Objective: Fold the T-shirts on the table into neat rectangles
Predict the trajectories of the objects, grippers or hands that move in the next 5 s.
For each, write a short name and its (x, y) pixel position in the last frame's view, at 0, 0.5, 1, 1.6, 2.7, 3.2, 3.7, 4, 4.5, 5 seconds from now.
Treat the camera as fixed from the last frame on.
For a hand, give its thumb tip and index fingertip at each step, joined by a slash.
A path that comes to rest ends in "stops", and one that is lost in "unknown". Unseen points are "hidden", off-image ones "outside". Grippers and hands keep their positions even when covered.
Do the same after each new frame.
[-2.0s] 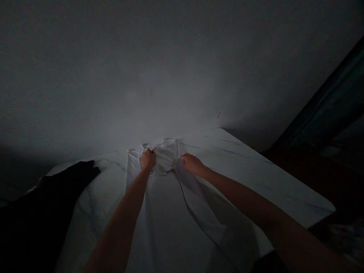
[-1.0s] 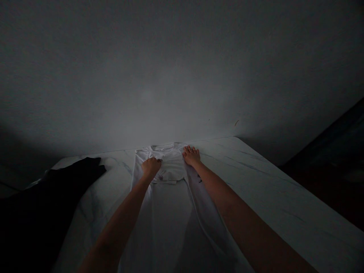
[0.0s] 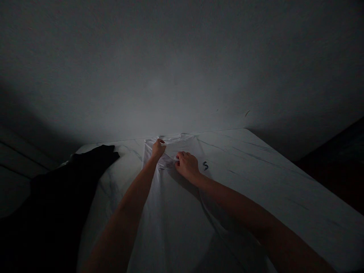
white T-shirt: (177, 199) (179, 196) (178, 187) (178, 197) (183, 203) (182, 204) (182, 203) (182, 203) (181, 200) (181, 203)
left hand: (163, 147)/(163, 143) (176, 148)/(177, 144) (191, 160)/(184, 148) (189, 158)/(192, 151) (231, 248)/(234, 245) outside outside (232, 221)/(229, 213) (213, 180)/(215, 168) outside
right hand: (178, 162)/(177, 159) (187, 149)/(184, 148) (184, 143)/(188, 137) (192, 164)/(189, 155) outside/(260, 271) outside outside (217, 204)/(209, 190) (216, 238)/(203, 209) outside

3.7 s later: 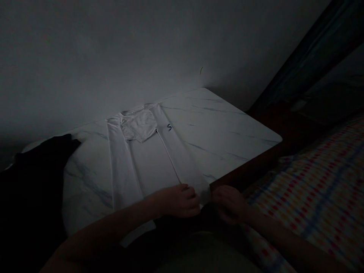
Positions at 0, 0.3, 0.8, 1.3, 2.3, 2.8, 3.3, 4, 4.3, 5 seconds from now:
white T-shirt: (148, 159) (146, 159) (143, 159) (147, 160) (25, 99) (95, 95) (84, 91) (78, 107) (56, 115) (135, 152)
left hand: (195, 210)/(195, 208) (184, 156)/(184, 153) (176, 137)/(177, 128) (154, 222)/(166, 194) (82, 117)/(93, 120) (109, 118)/(110, 118) (126, 118)/(126, 113) (136, 144)/(133, 135) (110, 150)/(104, 147) (119, 167)/(114, 160)
right hand: (215, 200)/(207, 198) (178, 151)/(170, 143) (180, 173)/(168, 159) (204, 185)/(188, 188) (152, 95)/(154, 99) (152, 104)/(155, 107) (139, 112)/(138, 109) (145, 137)/(145, 128) (166, 127)/(169, 121) (185, 144)/(186, 141)

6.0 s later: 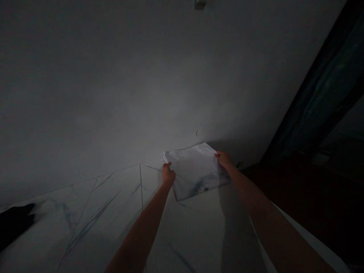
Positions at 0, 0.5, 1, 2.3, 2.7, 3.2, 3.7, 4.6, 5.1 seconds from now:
black T-shirt: (11, 224) (11, 224) (11, 224) outside outside outside outside (34, 263) (35, 244)
left hand: (170, 173)/(172, 163) (193, 175)/(182, 167) (117, 196)/(116, 188) outside/(148, 249) (69, 217)/(74, 207) (71, 219)/(73, 214) outside (39, 232)/(43, 226) (23, 233)/(26, 231)

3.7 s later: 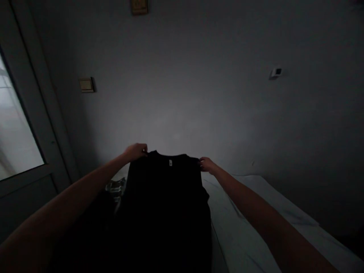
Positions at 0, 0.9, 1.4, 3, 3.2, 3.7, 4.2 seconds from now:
black T-shirt: (166, 216) (187, 196) (188, 190) (182, 194) (174, 198) (187, 202) (188, 205)
left hand: (146, 155)/(146, 152) (182, 185)/(183, 182) (178, 182)/(177, 182) (174, 180)/(172, 183) (156, 172)/(153, 173) (178, 184)/(179, 173) (188, 191)/(187, 189)

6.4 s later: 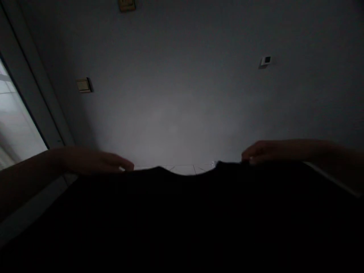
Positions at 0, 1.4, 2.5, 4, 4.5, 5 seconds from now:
black T-shirt: (185, 227) (182, 212) (177, 228) (175, 232) (176, 226) (176, 221)
left hand: (123, 177)/(126, 177) (158, 166)/(158, 165) (163, 198)/(165, 189) (121, 242)/(124, 239) (146, 227)/(146, 211) (164, 190)/(162, 184)
right hand: (246, 168)/(250, 178) (195, 165)/(194, 165) (183, 191)/(183, 184) (242, 246)/(248, 245) (208, 209)/(211, 198) (187, 188)/(189, 181)

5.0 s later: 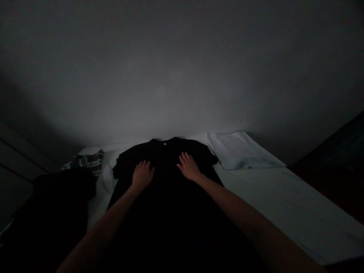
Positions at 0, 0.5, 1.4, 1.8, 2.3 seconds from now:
black T-shirt: (168, 199) (169, 188) (172, 208) (173, 214) (174, 214)
left hand: (152, 170)/(149, 163) (153, 151)/(151, 145) (161, 188)/(165, 175) outside (164, 239)/(165, 215)
right hand: (178, 165)/(180, 157) (179, 147)/(180, 142) (167, 190)/(163, 175) outside (181, 237)/(176, 212)

